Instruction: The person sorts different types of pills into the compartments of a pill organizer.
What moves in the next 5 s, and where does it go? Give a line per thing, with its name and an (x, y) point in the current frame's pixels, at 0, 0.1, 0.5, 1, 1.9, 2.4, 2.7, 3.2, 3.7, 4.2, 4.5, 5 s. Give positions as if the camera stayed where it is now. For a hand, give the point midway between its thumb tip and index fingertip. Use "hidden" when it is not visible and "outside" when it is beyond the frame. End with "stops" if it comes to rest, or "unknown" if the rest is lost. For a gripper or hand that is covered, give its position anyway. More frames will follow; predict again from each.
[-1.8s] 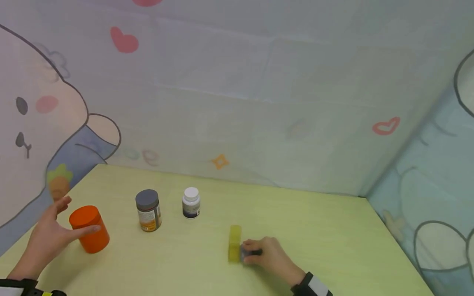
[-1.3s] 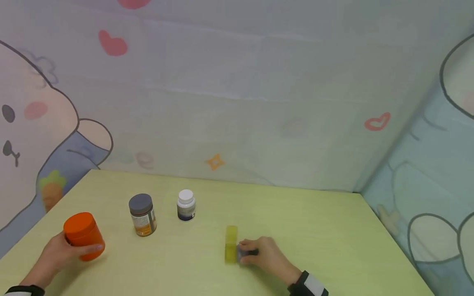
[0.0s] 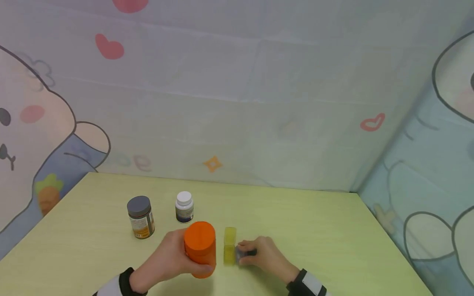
orange pill bottle: (201, 255) (212, 262) (235, 284) (235, 289) (235, 289) (236, 291) (236, 291) (236, 290) (236, 291) (236, 290) (237, 289) (237, 286)
orange bottle cap: (200, 236) (212, 245) (236, 271) (236, 277) (236, 277) (237, 278) (237, 278) (237, 277) (237, 278) (238, 277) (238, 277) (267, 242)
left hand: (219, 245) (229, 253) (251, 276) (248, 279) (252, 274) (254, 284) (256, 283) (254, 280) (258, 282) (255, 279) (251, 282) (255, 279)
right hand: (244, 248) (244, 248) (245, 246) (244, 235) (225, 260) (248, 258) (242, 262) (231, 258) (245, 261) (229, 261) (236, 267) (263, 232)

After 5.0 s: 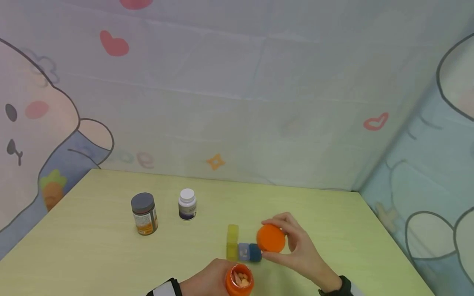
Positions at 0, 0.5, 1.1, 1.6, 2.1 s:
orange bottle cap: (271, 239) (285, 233) (295, 266) (295, 273) (295, 273)
right hand: (266, 230) (286, 224) (295, 256) (292, 246) (255, 237)

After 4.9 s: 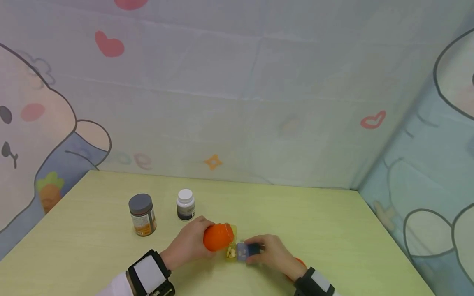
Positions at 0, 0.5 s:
left hand: (224, 235) (234, 224)

